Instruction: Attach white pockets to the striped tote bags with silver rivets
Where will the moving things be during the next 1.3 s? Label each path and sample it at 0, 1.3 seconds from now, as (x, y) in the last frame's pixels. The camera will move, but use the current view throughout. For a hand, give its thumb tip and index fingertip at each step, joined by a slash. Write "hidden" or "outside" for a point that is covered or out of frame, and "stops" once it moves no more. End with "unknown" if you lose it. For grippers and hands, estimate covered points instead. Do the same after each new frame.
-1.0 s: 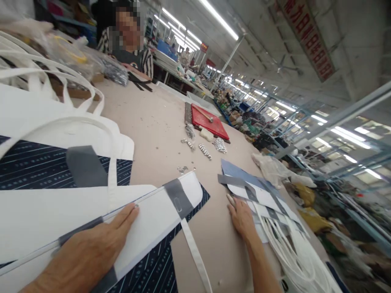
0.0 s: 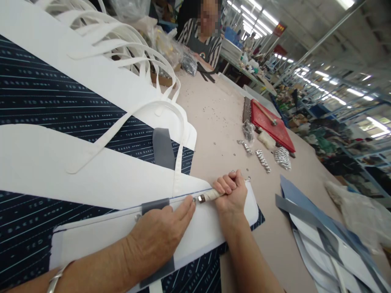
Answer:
right hand: (238, 167)/(234, 178) (231, 170)/(227, 184)

